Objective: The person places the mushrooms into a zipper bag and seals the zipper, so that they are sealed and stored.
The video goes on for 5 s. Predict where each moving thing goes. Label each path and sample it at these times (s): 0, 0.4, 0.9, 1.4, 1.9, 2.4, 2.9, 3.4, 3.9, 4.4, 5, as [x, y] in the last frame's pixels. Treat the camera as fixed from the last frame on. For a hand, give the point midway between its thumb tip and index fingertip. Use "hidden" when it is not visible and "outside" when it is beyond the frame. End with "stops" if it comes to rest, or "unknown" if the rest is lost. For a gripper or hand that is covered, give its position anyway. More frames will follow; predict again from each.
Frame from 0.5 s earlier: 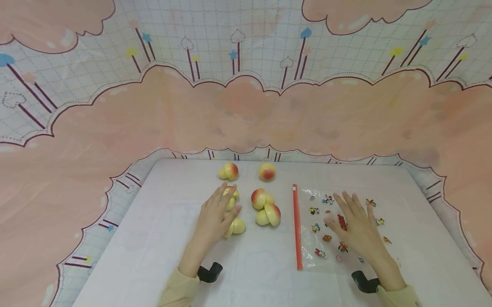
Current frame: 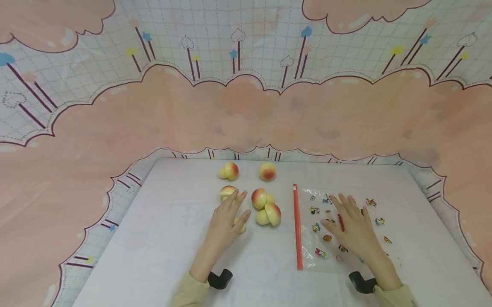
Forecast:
left hand: [243, 202] [251, 207] [266, 219] [280, 226] [288, 230] [287, 234] stops
right hand: [321, 208] [319, 209] [317, 213] [315, 216] [314, 221] [315, 225] stops

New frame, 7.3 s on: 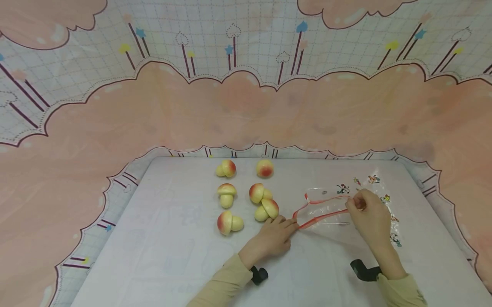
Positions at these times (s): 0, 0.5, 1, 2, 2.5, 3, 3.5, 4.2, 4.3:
left hand: [288, 232] [290, 231] [295, 228] [296, 225] [292, 224] [277, 218] [259, 214] [235, 210] [233, 211]

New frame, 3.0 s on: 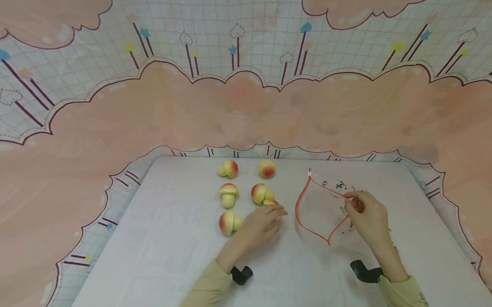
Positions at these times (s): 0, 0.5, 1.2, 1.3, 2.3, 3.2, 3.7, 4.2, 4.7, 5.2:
yellow toy mushroom with red cap: [230, 223] [230, 223] [230, 223] [230, 223] [232, 223] [232, 222] [237, 218] [246, 214] [261, 212] [275, 209]
left hand: [279, 219] [261, 214] [237, 210] [235, 211] [230, 219] [230, 219] [234, 216] [243, 212] [257, 211] [272, 208]

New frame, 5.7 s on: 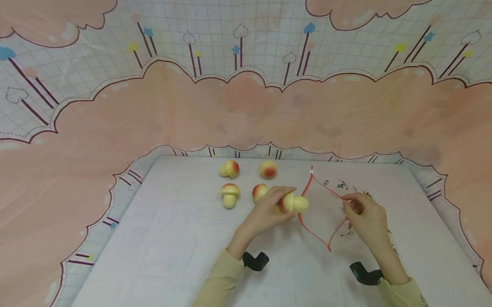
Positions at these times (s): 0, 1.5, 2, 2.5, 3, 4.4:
yellow toy mushroom with red cap: [294, 203] [326, 208] [331, 222] stops
left hand: [290, 202] [325, 207] [326, 208] [322, 207] [313, 207] [262, 194]

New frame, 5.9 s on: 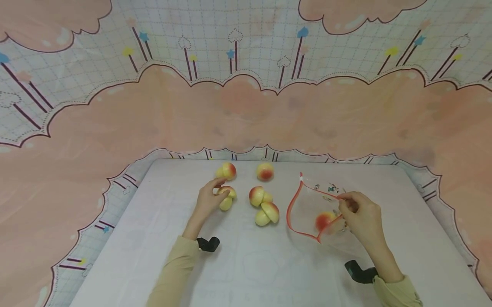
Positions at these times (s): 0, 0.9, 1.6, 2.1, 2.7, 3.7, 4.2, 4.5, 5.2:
yellow toy mushroom with red cap: [227, 198] [225, 197] [227, 199] [231, 201] [236, 200] [252, 199] [268, 202] [281, 204] [297, 211]
left hand: [223, 186] [224, 190] [226, 190] [229, 193] [235, 192] [250, 193] [266, 196] [279, 200] [297, 209]

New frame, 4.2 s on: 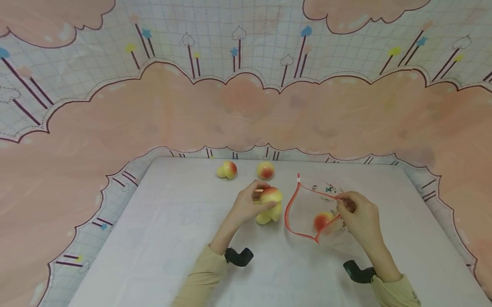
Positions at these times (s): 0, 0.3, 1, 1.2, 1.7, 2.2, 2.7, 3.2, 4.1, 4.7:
yellow toy mushroom with red cap: [271, 200] [284, 202] [299, 209] [304, 212] [307, 216] stops
left hand: [268, 195] [281, 199] [299, 208] [303, 211] [304, 214] [303, 211] [291, 204] [273, 201] [263, 208] [263, 208]

